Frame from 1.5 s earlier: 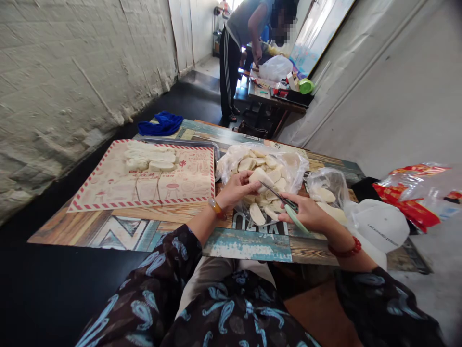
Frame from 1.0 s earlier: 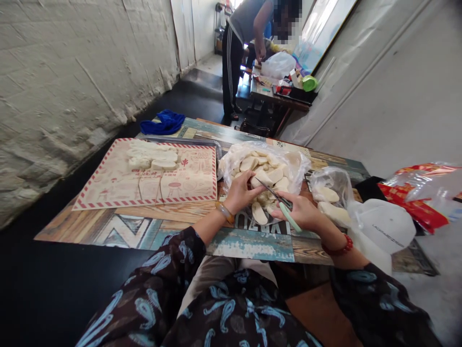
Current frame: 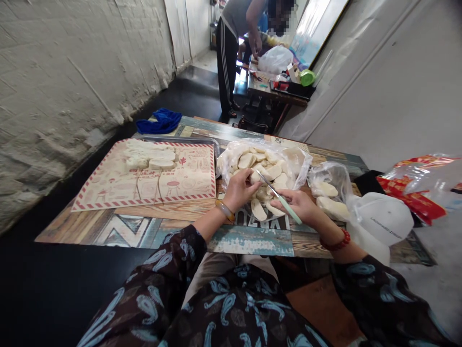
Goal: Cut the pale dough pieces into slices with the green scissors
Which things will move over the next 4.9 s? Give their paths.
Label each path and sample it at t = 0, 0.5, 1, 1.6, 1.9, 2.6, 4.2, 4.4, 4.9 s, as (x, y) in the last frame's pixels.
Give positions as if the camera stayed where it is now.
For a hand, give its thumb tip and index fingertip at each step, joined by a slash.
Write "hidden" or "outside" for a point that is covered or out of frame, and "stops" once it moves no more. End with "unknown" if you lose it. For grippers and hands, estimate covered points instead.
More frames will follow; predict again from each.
left hand: (260, 183)/(256, 178) (262, 182)/(257, 172) (256, 171)/(254, 168) (257, 173)/(254, 169) (258, 173)/(257, 171) (259, 176)/(254, 175) stops
right hand: (271, 205)/(270, 201) (278, 201)/(276, 191) (279, 212)/(279, 192) (275, 212)/(273, 194) (276, 208)/(273, 196) (276, 211)/(274, 190) (275, 215)/(269, 197) (274, 214)/(269, 200) (274, 210)/(270, 199)

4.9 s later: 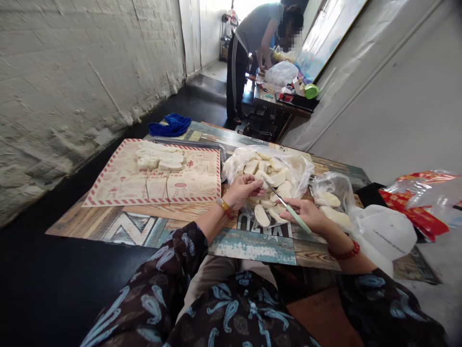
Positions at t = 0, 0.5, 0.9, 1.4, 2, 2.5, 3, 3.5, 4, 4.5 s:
green-handled scissors: (287, 207) (288, 207) (289, 207) (284, 206) (284, 204) (286, 204) (284, 204) (285, 204) (286, 204) (292, 197)

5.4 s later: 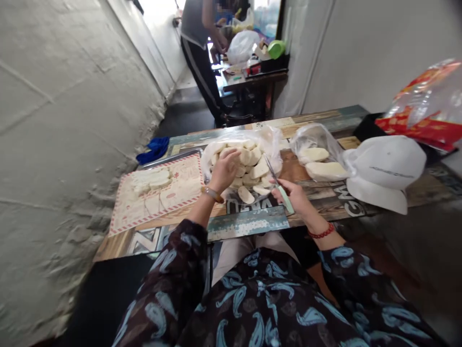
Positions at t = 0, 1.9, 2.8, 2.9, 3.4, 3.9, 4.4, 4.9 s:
green-handled scissors: (280, 188) hidden hidden (333, 163) (273, 195) (264, 187) stops
large oval pale dough piece: (326, 171) (289, 154) (245, 176) (244, 177) (228, 182) (230, 172) (228, 171) (232, 174)
small clear plastic bag with dough: (315, 146) hidden hidden (299, 152) stops
left hand: (235, 167)/(242, 157) (289, 148)/(296, 151) (235, 173)/(249, 168) (229, 176)/(244, 169) (215, 181)/(225, 166) (218, 165)/(229, 153) (222, 172)/(226, 158) (227, 177)/(230, 162)

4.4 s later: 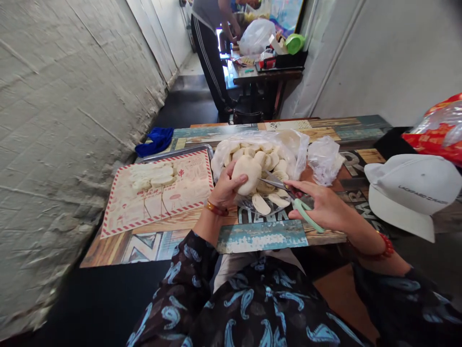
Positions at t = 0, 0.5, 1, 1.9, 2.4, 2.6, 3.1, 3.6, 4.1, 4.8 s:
large oval pale dough piece: (247, 174) (252, 179) (253, 181) (255, 182) (256, 184) (256, 183) (255, 182) (257, 182) (259, 179) (259, 185)
left hand: (247, 178)/(249, 160) (253, 185)/(254, 165) (255, 181)/(258, 169) (261, 182)/(260, 172) (262, 182)/(261, 175) (261, 182)/(260, 175) (259, 180)/(257, 172) (261, 180)/(261, 172) (264, 183)/(260, 174) (262, 183)/(262, 176)
right hand: (288, 212)/(283, 183) (287, 216)/(278, 183) (288, 207)/(282, 189) (281, 210)/(276, 182) (283, 205)/(280, 190) (283, 203)/(280, 190) (283, 201)/(281, 188) (283, 207)/(280, 186) (285, 208)/(281, 186) (281, 207)/(277, 186)

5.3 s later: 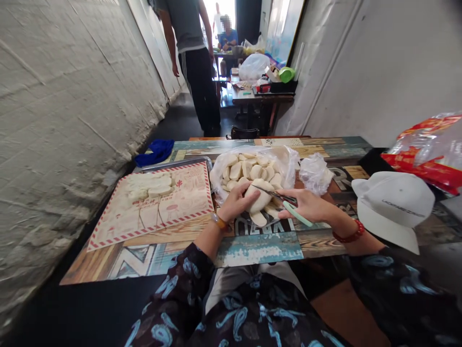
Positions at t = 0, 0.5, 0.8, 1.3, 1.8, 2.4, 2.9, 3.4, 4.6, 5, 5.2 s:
large oval pale dough piece: (259, 195) (258, 195) (257, 195) (249, 188) (249, 186) (252, 186) (252, 187) (253, 188) stops
left hand: (261, 192)/(263, 188) (260, 191)/(259, 193) (260, 191)/(260, 186) (243, 178)/(249, 178) (251, 187)/(254, 177) (257, 190)/(254, 180) (257, 190)/(254, 182) (258, 190)/(255, 184) (251, 186)/(256, 180) (256, 188)/(257, 181) (257, 188)/(255, 181)
right hand: (277, 216)/(272, 194) (276, 211)/(274, 205) (277, 203)/(275, 201) (282, 221)/(278, 197) (280, 218)/(278, 196) (281, 222)/(276, 195) (278, 221)/(273, 194) (277, 216)/(273, 197) (284, 217)/(279, 196) (281, 218)/(277, 194) (279, 217)/(275, 194)

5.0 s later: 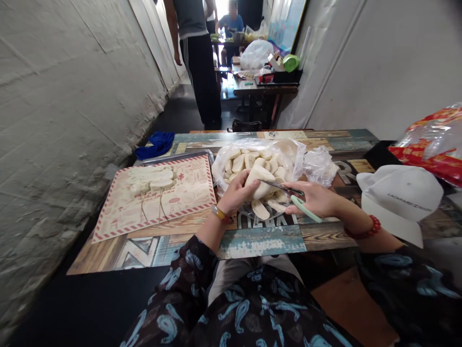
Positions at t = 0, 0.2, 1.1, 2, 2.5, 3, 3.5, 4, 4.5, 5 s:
large oval pale dough piece: (260, 182) (259, 180) (262, 182) (263, 184) (252, 180) (252, 177) stops
left hand: (260, 181)/(261, 173) (261, 181)/(259, 174) (262, 183)/(262, 180) (261, 185)/(261, 185) (250, 173)/(253, 172) (251, 174)/(253, 170) (258, 180)/(258, 170) stops
right hand: (285, 210)/(280, 187) (283, 210)/(279, 187) (280, 206)/(276, 188) (280, 202)/(279, 196) (284, 197)/(279, 186) (284, 206)/(280, 185) (283, 211)/(278, 186) (283, 210)/(278, 188) (285, 204)/(280, 192) (282, 210)/(278, 186)

